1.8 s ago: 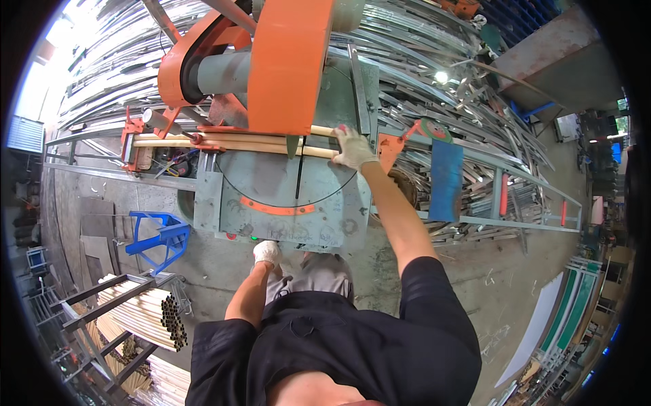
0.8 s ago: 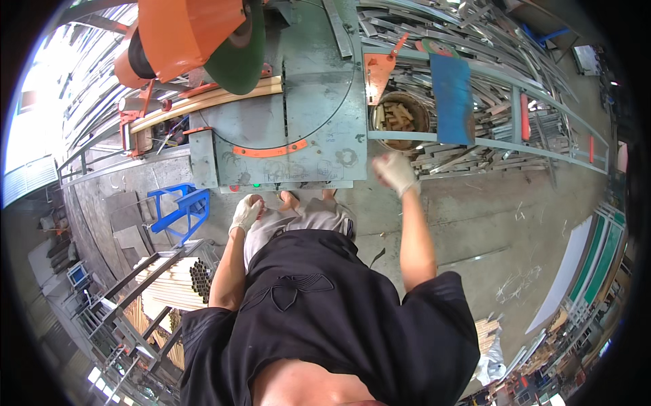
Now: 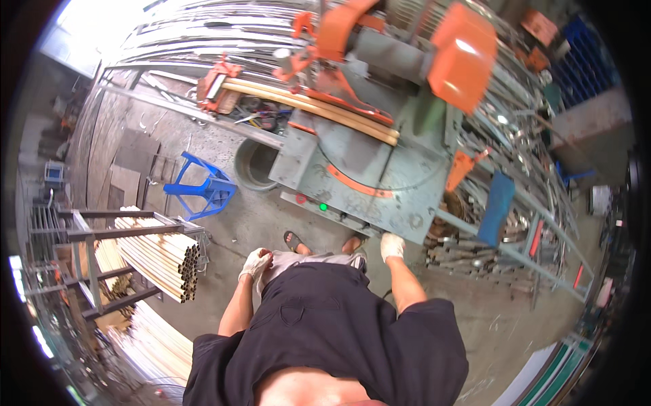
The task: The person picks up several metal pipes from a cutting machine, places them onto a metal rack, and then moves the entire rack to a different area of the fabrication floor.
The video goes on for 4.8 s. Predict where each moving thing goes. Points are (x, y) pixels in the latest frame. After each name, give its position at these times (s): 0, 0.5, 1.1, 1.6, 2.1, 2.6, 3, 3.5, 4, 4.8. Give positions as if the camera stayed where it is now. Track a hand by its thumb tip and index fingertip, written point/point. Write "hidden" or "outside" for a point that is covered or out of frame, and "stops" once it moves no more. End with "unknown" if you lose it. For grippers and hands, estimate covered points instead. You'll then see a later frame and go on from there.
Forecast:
pair of long tan metal pipes: (310, 106) (310, 106) (328, 77) (266, 70) (375, 49) (160, 182) (212, 255) (186, 291) (154, 263) hidden
left hand: (271, 254)/(272, 254) (241, 282)/(243, 282) (253, 289)/(256, 288) (246, 296)/(247, 296) (242, 278)/(243, 276) (230, 269)/(217, 260) (266, 319)/(263, 311) (246, 319)/(246, 322) (190, 275)/(190, 285) (201, 252)/(199, 253)
right hand: (386, 242)/(386, 243) (340, 224)/(347, 228) (341, 91)/(345, 80) (275, 92)/(282, 76) (356, 47)/(362, 34) (140, 171)/(133, 145) (206, 255)/(209, 254) (225, 241)/(227, 236) (337, 193)/(339, 194) (293, 69)/(292, 74)

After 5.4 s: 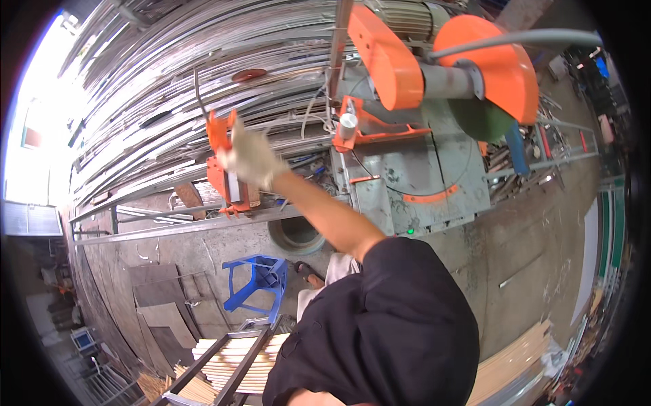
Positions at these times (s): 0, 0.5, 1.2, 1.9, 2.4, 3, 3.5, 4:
orange air blow gun: (220, 130) (354, 218) (410, 233) (434, 162) (391, 154) (444, 150) (370, 279) (367, 291)
left hand: (298, 326)/(295, 324) (254, 285)/(255, 283) (256, 301)/(259, 300) (286, 339)/(285, 337) (301, 339)/(300, 337) (304, 342)/(303, 340) (311, 343)/(311, 341) (325, 371)/(325, 370)
right hand: (224, 152)/(235, 127) (351, 211)/(340, 224) (407, 228)/(396, 237) (428, 153)/(420, 166) (387, 142)/(389, 153) (432, 143)/(426, 158) (375, 290)/(380, 277) (370, 297)/(377, 289)

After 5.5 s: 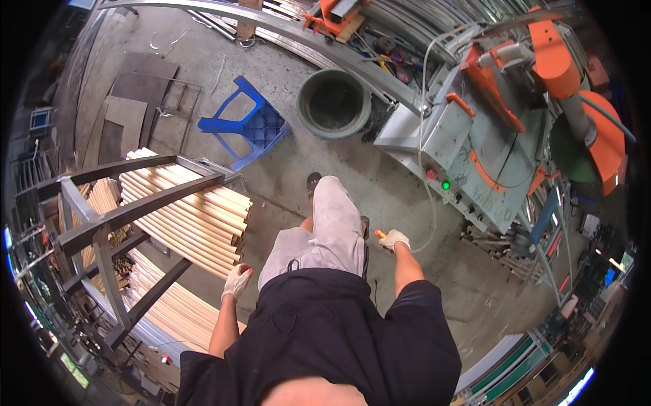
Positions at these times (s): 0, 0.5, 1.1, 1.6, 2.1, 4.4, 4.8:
orange air blow gun: (381, 235) (352, 251) (386, 242) (362, 204) (377, 134) (514, 9) (531, 36)
left hand: (251, 270)/(250, 268) (270, 203)/(271, 211) (307, 172)/(309, 169) (294, 170)/(294, 166) (344, 122)/(351, 112) (488, 23)/(492, 25) (381, 118)/(383, 109)
right hand: (382, 243)/(388, 245) (359, 250)/(364, 245) (390, 224)/(387, 227) (354, 210)/(361, 197) (407, 122)/(394, 112) (354, 276)/(350, 277) (409, 246)/(407, 247)

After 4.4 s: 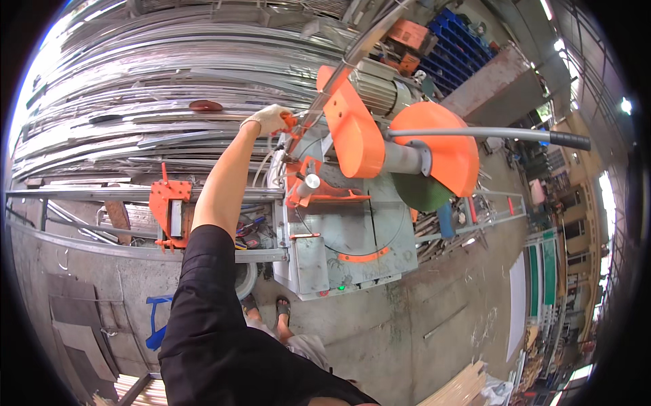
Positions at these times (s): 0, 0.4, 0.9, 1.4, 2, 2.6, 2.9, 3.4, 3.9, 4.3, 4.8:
orange air blow gun: (289, 122) (319, 134) (319, 134) (319, 134) hidden hidden hidden hidden hidden hidden hidden
steel rack loaded with tan pipes: (137, 391) (137, 391) (137, 391) (137, 391) (137, 391) outside outside outside outside outside outside
left hand: (284, 128)/(289, 123) (263, 281)/(259, 272) (300, 379)/(296, 377) (338, 361)/(338, 357) (280, 380)/(277, 379) outside outside outside outside outside (289, 403)/outside
right hand: (347, 372)/(345, 373) (364, 324)/(363, 325) (344, 287)/(342, 285) (280, 306)/(279, 304) (259, 282)/(261, 277) (110, 390)/(104, 389) (98, 390)/(92, 390) (93, 385)/(93, 386) (114, 374)/(110, 377) (147, 377)/(142, 385) (194, 393)/(191, 403)

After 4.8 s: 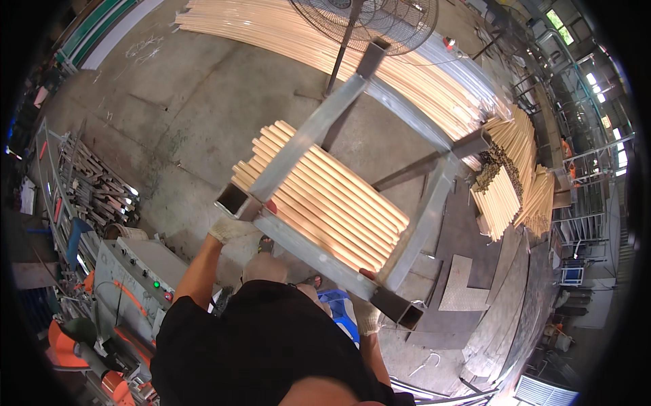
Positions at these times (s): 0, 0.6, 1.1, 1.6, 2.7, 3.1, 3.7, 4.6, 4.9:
steel rack loaded with tan pipes: (341, 188) (306, 153) (285, 116) (254, 82) (225, 36) (207, 32) (182, 26) (170, 10) (165, 13)
left hand: (264, 228)/(267, 204) (246, 197)/(239, 174) (248, 164)/(241, 153) (213, 128)/(207, 125) (198, 44)/(192, 50) (180, 36)/(175, 42) (157, 31)/(153, 37) (146, 15)/(143, 18) (143, 19)/(142, 22)
right hand: (347, 284)/(363, 274) (351, 221)/(357, 215) (353, 161)/(358, 150) (304, 111)/(308, 106) (266, 24)/(268, 21) (240, 11)/(242, 9) (202, 2)/(206, 2) outside outside

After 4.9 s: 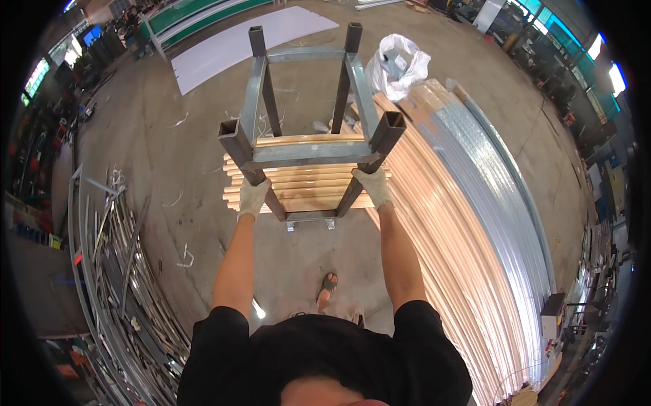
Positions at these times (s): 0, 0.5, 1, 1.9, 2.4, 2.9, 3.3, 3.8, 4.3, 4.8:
steel rack loaded with tan pipes: (310, 152) (303, 90) (298, 59) (310, 23) (319, 13) (328, 3) (346, 0) outside outside outside
left hand: (268, 180)/(264, 176) (271, 111)/(265, 109) (265, 71)/(263, 69) (281, 28)/(281, 28) (293, 18)/(292, 18) (300, 9)/(298, 9) outside outside outside outside
right hand: (355, 171)/(358, 172) (350, 108)/(353, 109) (329, 78)/(331, 80) (324, 37)/(327, 39) (327, 25)/(330, 29) (329, 12)/(336, 16) (356, 10)/(360, 12) (373, 11)/(376, 13) (379, 3)/(382, 3) outside

